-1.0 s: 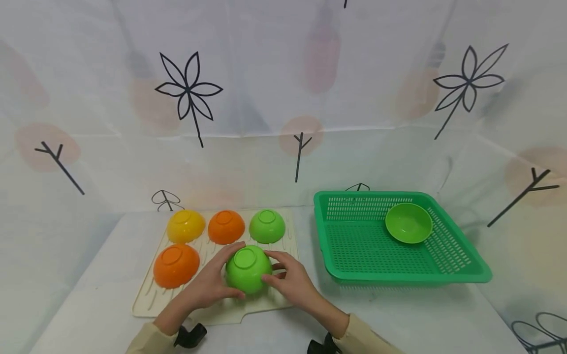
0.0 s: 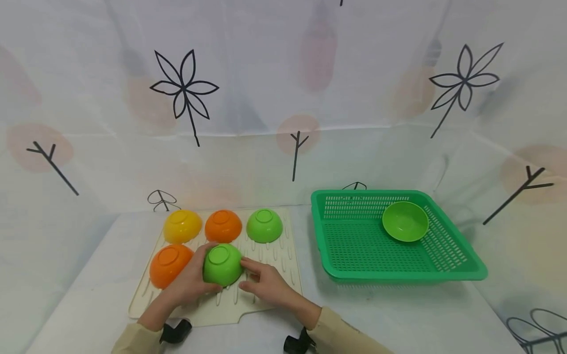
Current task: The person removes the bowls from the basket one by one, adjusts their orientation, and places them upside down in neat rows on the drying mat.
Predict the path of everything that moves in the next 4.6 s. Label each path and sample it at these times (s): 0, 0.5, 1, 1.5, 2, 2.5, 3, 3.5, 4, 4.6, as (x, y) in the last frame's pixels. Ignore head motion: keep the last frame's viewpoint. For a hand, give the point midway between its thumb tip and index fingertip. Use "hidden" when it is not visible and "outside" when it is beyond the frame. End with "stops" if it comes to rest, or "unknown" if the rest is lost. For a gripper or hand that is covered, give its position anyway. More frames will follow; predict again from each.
green plastic bowl: (405, 221) (405, 221) (405, 221) (405, 221) (405, 221) (405, 221) (405, 221) (402, 223) (402, 220) (389, 211)
right hand: (246, 274) (245, 273) (260, 255) (304, 221) (374, 194) (421, 198) (424, 205) (424, 208) (425, 207) (413, 203)

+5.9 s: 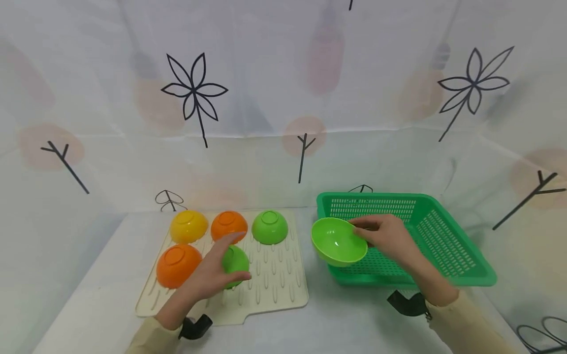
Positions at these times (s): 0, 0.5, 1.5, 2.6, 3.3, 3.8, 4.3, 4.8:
green plastic bowl: (339, 242) (306, 263) (292, 267) (282, 258) (278, 259) (279, 264) stops
left hand: (256, 255) (285, 264) (288, 267) (275, 264) (278, 271) stops
right hand: (360, 229) (327, 247) (318, 251) (312, 256) (302, 250) (301, 253) (298, 256) (298, 257)

